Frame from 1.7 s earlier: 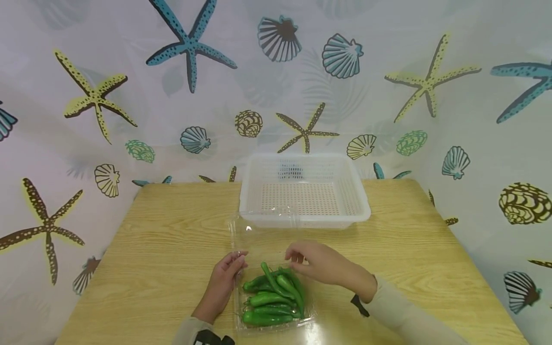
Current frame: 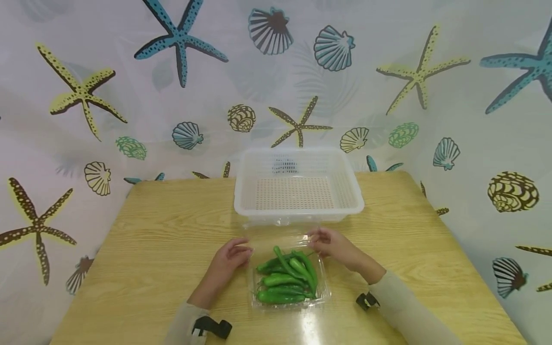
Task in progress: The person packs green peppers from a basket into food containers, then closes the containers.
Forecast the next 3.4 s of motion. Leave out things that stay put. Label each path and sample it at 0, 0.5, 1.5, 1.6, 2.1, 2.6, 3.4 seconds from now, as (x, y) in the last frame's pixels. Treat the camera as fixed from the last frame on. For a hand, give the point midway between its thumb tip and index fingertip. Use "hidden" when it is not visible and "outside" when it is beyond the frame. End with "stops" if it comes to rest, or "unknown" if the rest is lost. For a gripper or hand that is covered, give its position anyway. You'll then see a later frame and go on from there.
clear plastic clamshell container of green peppers: (287, 276) (288, 269) (285, 261) (285, 261) (285, 261) (284, 252) (282, 251)
left hand: (252, 242) (247, 242) (251, 240) (253, 242) (254, 258) stops
right hand: (309, 237) (310, 233) (314, 231) (314, 232) (314, 232) (317, 239) (317, 254)

